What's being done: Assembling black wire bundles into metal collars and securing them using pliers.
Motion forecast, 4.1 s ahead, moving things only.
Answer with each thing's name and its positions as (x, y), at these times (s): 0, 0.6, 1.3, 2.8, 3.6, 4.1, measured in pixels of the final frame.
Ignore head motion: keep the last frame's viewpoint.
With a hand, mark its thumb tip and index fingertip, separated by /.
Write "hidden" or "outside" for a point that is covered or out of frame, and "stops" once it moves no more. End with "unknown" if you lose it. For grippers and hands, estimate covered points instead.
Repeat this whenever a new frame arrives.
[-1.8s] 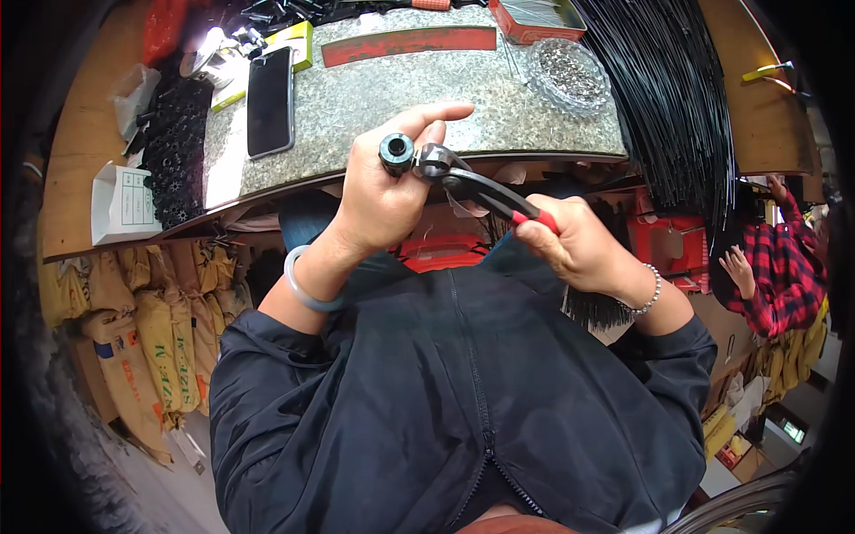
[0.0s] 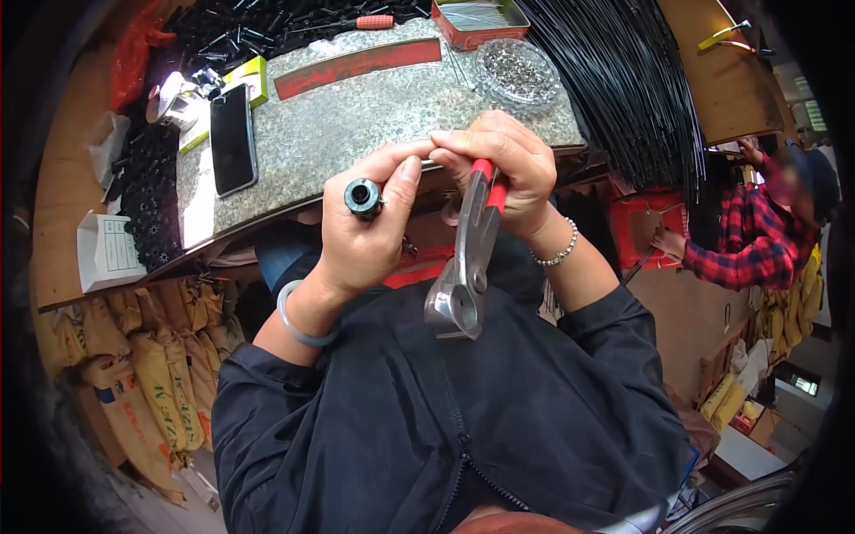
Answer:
red-handled pliers: (474, 240) (408, 313) (360, 80) (460, 156) (465, 119) (477, 123)
black rib bundle with collar: (363, 199) (373, 192) (354, 172) (339, 134) (467, 93) (290, 336)
left hand: (412, 166)/(432, 155) (423, 165)/(437, 133) (403, 154)/(417, 121) (383, 107)/(404, 84) (409, 211)/(384, 168) (311, 376)/(282, 366)
right hand: (434, 160)/(440, 137) (392, 212)/(399, 181) (394, 163)/(395, 120) (500, 191)/(528, 180) (487, 157)/(489, 119) (474, 183)/(471, 157)

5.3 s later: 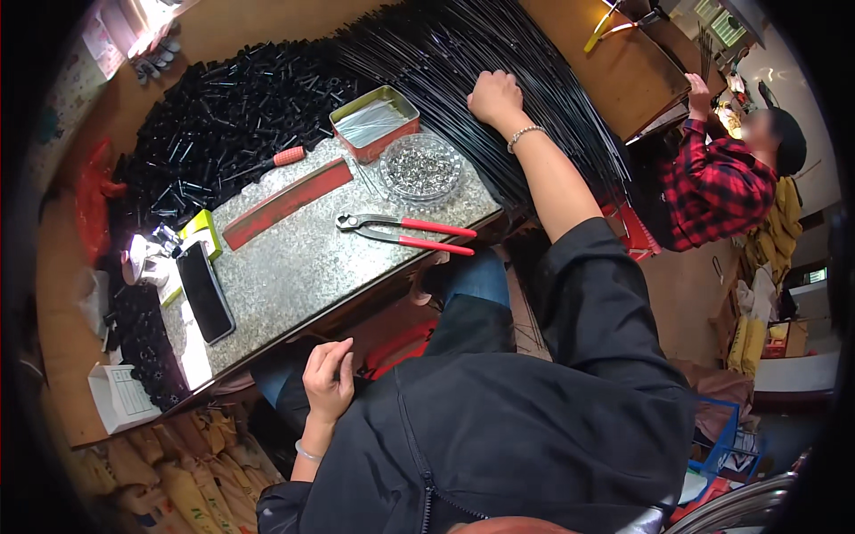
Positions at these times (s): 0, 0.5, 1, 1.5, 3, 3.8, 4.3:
bundle of black wire ribs: hidden (501, 48) (544, 45) (400, 79) (241, 210) (273, 200) (299, 238)
left hand: (346, 354)/(347, 342) (349, 349)/(351, 338) (371, 339)/(374, 324) (427, 113)/(282, 33) (233, 169)/(243, 139) (298, 175)/(302, 141) (257, 183)/(266, 152)
right hand: (475, 92)/(488, 82) (511, 65)/(523, 68) (558, 59)/(563, 66) (458, 171)/(426, 134) outside (425, 309)/(403, 314) (402, 313)/(399, 317)

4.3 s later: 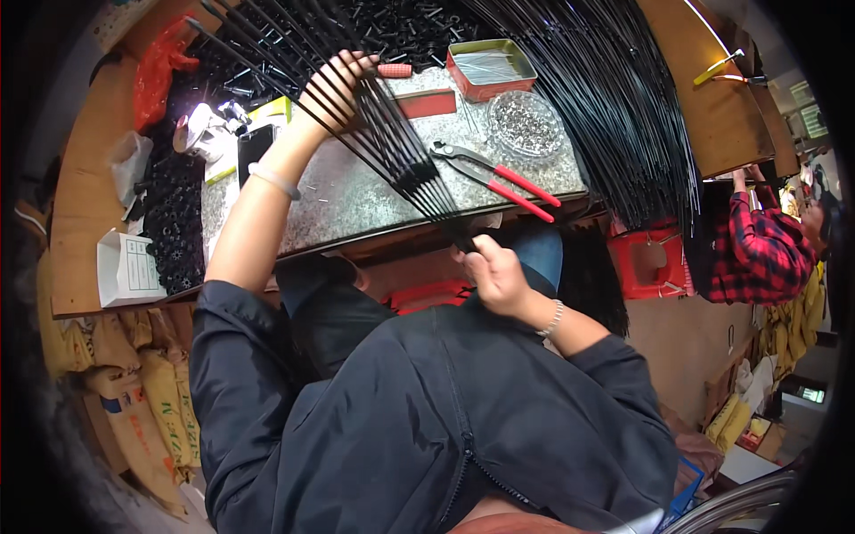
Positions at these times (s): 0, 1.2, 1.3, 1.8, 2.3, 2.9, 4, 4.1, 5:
bundle of black wire ribs: (390, 150) (409, 218) (409, 218) hidden hidden (407, 221) stops
thin silver wire: hidden hidden hidden (411, 84) (403, 95) (402, 95) (396, 97) (394, 97) (389, 98)
left hand: (355, 88)/(375, 61) (410, 234)/(458, 221) (414, 236)/(459, 224) unknown
right hand: (470, 255)/(464, 259) (491, 76)/(492, 69) (491, 75)/(494, 69) (421, 84)/(421, 79) (419, 90)/(416, 87) (418, 91)/(414, 89) (411, 93)/(408, 89) (409, 92)/(406, 88) (399, 93)/(400, 91)

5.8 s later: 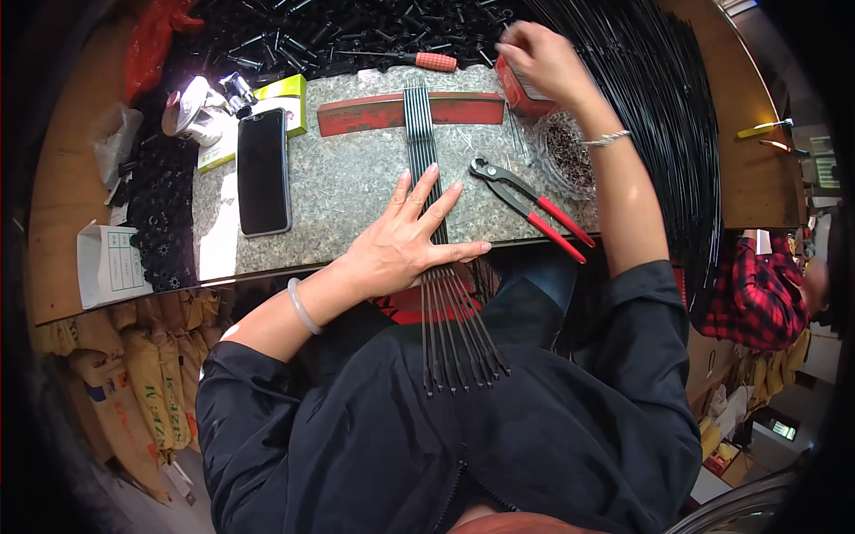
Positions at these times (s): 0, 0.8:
right hand: (498, 52)/(507, 47) (455, 72)/(461, 71)

